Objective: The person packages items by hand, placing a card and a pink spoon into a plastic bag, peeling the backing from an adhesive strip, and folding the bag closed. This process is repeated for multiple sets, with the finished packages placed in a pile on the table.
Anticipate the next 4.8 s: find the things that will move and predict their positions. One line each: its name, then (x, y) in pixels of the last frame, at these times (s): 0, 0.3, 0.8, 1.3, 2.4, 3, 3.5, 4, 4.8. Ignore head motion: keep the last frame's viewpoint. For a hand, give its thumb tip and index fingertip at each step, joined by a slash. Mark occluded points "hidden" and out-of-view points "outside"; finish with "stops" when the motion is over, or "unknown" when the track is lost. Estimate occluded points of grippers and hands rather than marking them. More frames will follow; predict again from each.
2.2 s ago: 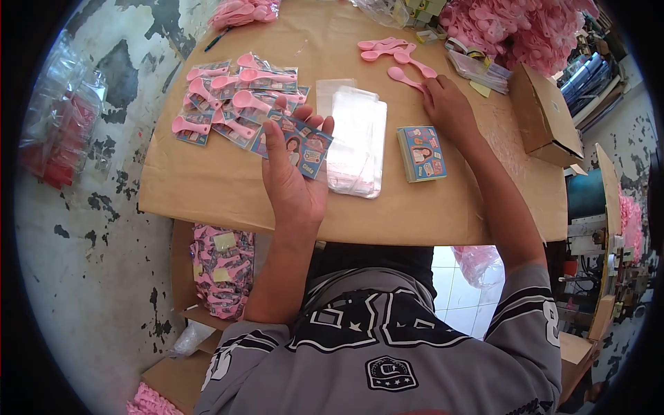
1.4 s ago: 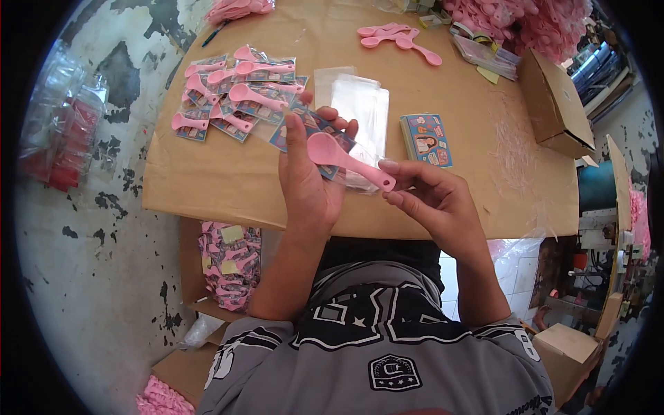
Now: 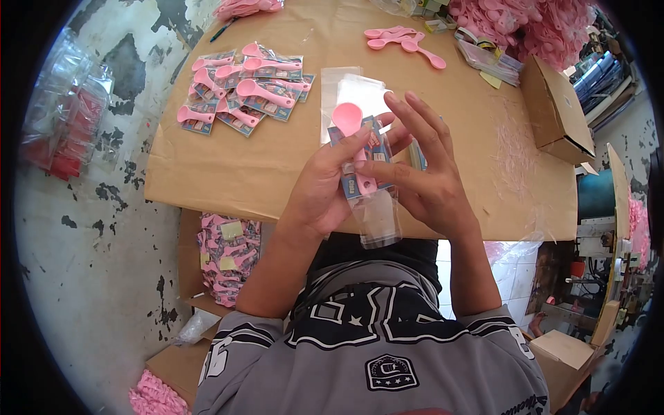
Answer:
blue picture card in clear bag: (361, 158) (409, 161) (387, 184) (397, 195) (388, 178) (395, 187) (321, 134) (254, 94) (254, 94)
pink plastic spoon: (357, 147) (395, 155) hidden hidden hidden hidden hidden (251, 95) (251, 95)
blue picture card: (434, 128) (434, 128) (434, 128) (434, 128) (434, 128) (434, 128) (434, 128) (435, 137) (455, 126)
left hand: (361, 125)/(392, 120) (339, 117)/(360, 110) (392, 157)/(393, 134) (408, 179)/(404, 126) (370, 155)/(376, 136) (384, 173)/(380, 144) (267, 111)/(265, 91) (332, 128)/(318, 128) (326, 129)/(316, 121)
right hand: (387, 174)/(366, 165) (426, 168)/(431, 141) (426, 161)/(435, 129) (427, 140)/(429, 121) (421, 149)/(415, 140) (428, 176)/(431, 168) (474, 137)/(481, 132) (438, 141)/(448, 148) (456, 129)/(450, 133)

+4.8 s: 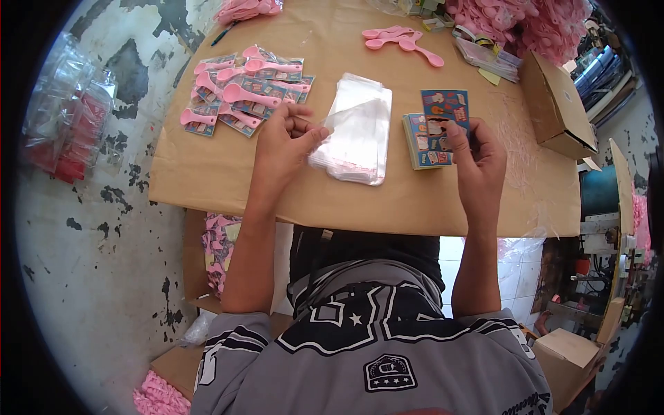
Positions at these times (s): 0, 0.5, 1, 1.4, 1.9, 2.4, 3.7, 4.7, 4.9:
clear plastic bag: (351, 119) (331, 147) (342, 131) (311, 116) (317, 129) (320, 142) (396, 153) (377, 167) (372, 168)
blue picture card: (446, 119) (359, 142) (407, 136) (439, 159) (484, 228) (455, 212) (415, 175) (377, 166) (370, 168)
left hand: (325, 128)/(315, 121) (317, 130)/(319, 124) (313, 122)/(313, 132) (295, 108)/(311, 107) (298, 131)/(302, 125) (311, 139)/(322, 126) (384, 141)/(380, 109) (375, 141)/(360, 93) (369, 146)/(356, 99)
right hand: (452, 124)/(447, 129) (375, 150)/(372, 155) (418, 140)/(406, 145) (439, 153)/(425, 156) (470, 204)/(456, 204) (444, 209)/(443, 192) (419, 182)/(411, 169) (400, 177)/(399, 176) (395, 181)/(401, 183)

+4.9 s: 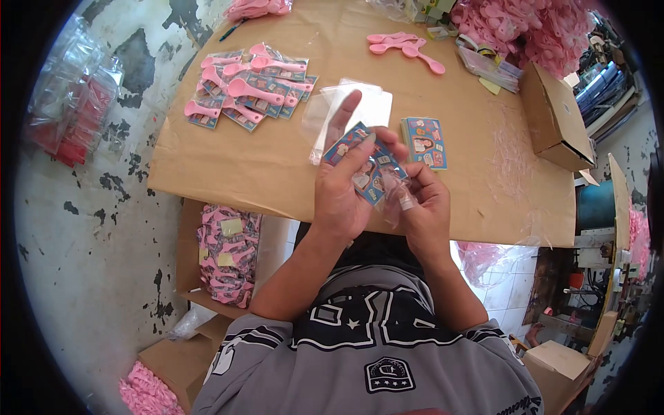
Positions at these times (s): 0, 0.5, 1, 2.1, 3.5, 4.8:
clear plastic bag: (368, 166) (325, 140) (324, 161) (271, 144) (337, 136) (379, 181)
blue picture card: (365, 163) (322, 138) (321, 158) (268, 143) (335, 134) (378, 188)
pink plastic spoon: hidden hidden hidden (405, 75) (331, 125) hidden
left hand: (365, 144)/(356, 98) (310, 104)/(325, 93) (302, 125)/(327, 117) (235, 124)/(253, 109) (319, 104)/(345, 96) (386, 171)/(376, 116)
right hand: (390, 180)/(395, 182) (395, 167)/(395, 156) (401, 37)/(394, 28) (431, 87)/(433, 90) (404, 202)/(402, 192) (400, 134)/(403, 112)

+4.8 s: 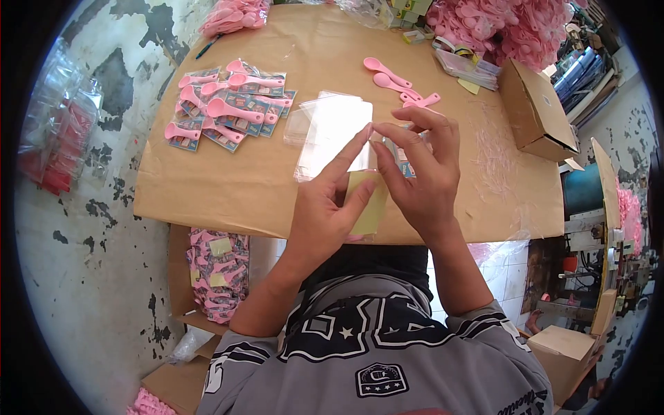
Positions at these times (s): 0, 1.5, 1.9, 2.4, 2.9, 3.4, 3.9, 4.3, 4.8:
clear plastic bag: (365, 194) (374, 185) (386, 191) (386, 197) (377, 193) (279, 162) (198, 139) stops
blue picture card: (365, 201) (374, 188) (386, 192) (386, 198) (377, 194) (279, 163) (198, 139) stops
pink plastic spoon: hidden (373, 163) (384, 163) (381, 169) (379, 170) (281, 149) (200, 137) stops
clear plastic bag: hidden hidden hidden hidden hidden (333, 121) (327, 122) (334, 117) (343, 106)
left hand: (372, 185)/(359, 130) (381, 175)/(377, 153) (386, 174)/(384, 155) (360, 179)/(365, 170) (357, 185)/(350, 142) (280, 138)/(270, 136) (316, 115)/(304, 123) (306, 117)/(304, 126) (312, 130)/(302, 110)
right hand: (384, 147)/(386, 126) (506, 142)/(511, 127) (411, 173)/(402, 163) (415, 180)/(406, 176) (406, 180)/(409, 158) (428, 152)/(443, 143) (420, 149)/(428, 158) (424, 136)/(435, 116) (355, 99)/(352, 92)

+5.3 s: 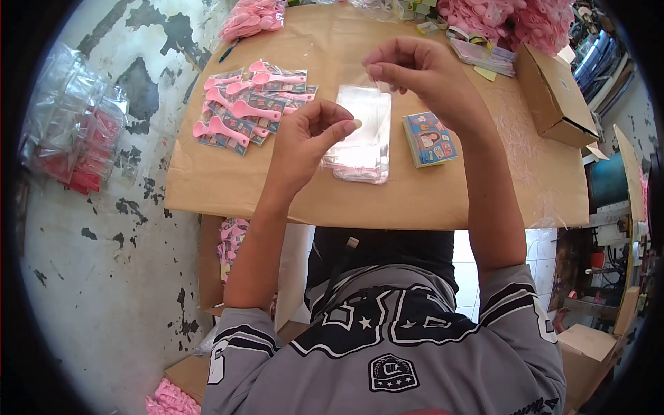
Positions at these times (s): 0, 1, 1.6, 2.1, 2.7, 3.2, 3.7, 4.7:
clear plastic bag: (361, 102) (315, 108) (297, 129) (304, 121) (340, 137) (361, 145) (347, 158) (291, 158)
blue picture card: (431, 137) (449, 124) (354, 148) (381, 137) (373, 142) (358, 138) (343, 155) (288, 154)
left hand: (355, 126)/(349, 115) (308, 115)/(308, 117) (286, 120)/(287, 121) (308, 124)/(314, 115) (345, 128)/(345, 117) (359, 139)/(351, 113) (340, 134)/(332, 94) (263, 132)/(279, 114)
right hand: (373, 72)/(369, 67) (457, 127)/(458, 135) (367, 149)/(372, 149) (395, 138)/(395, 138) (398, 149)/(396, 143) (384, 145)/(380, 141) (376, 166)/(379, 161) (458, 92)/(454, 85)

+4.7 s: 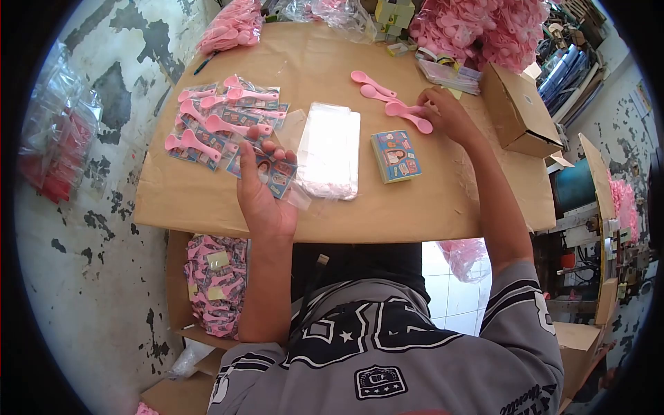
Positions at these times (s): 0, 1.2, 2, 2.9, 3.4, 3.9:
clear plastic bag: (268, 172) (324, 174) (383, 239) (398, 223) (400, 219) (383, 188)
blue picture card: (264, 169) (322, 172) (376, 233) (396, 233) (398, 229) (383, 193)
pink plastic spoon: (407, 109) (318, 166) (359, 214) hidden hidden (382, 167)
left hand: (239, 146)/(255, 130) (299, 147)/(322, 133) (316, 191)/(352, 177) (403, 212)/(389, 161) (408, 213)/(397, 164) (388, 169)/(388, 153)
right hand: (425, 110)/(422, 104) (353, 198)/(368, 163) (375, 242)/(362, 219) (417, 177)/(427, 161) (423, 168)/(429, 159) (485, 150)/(483, 145)

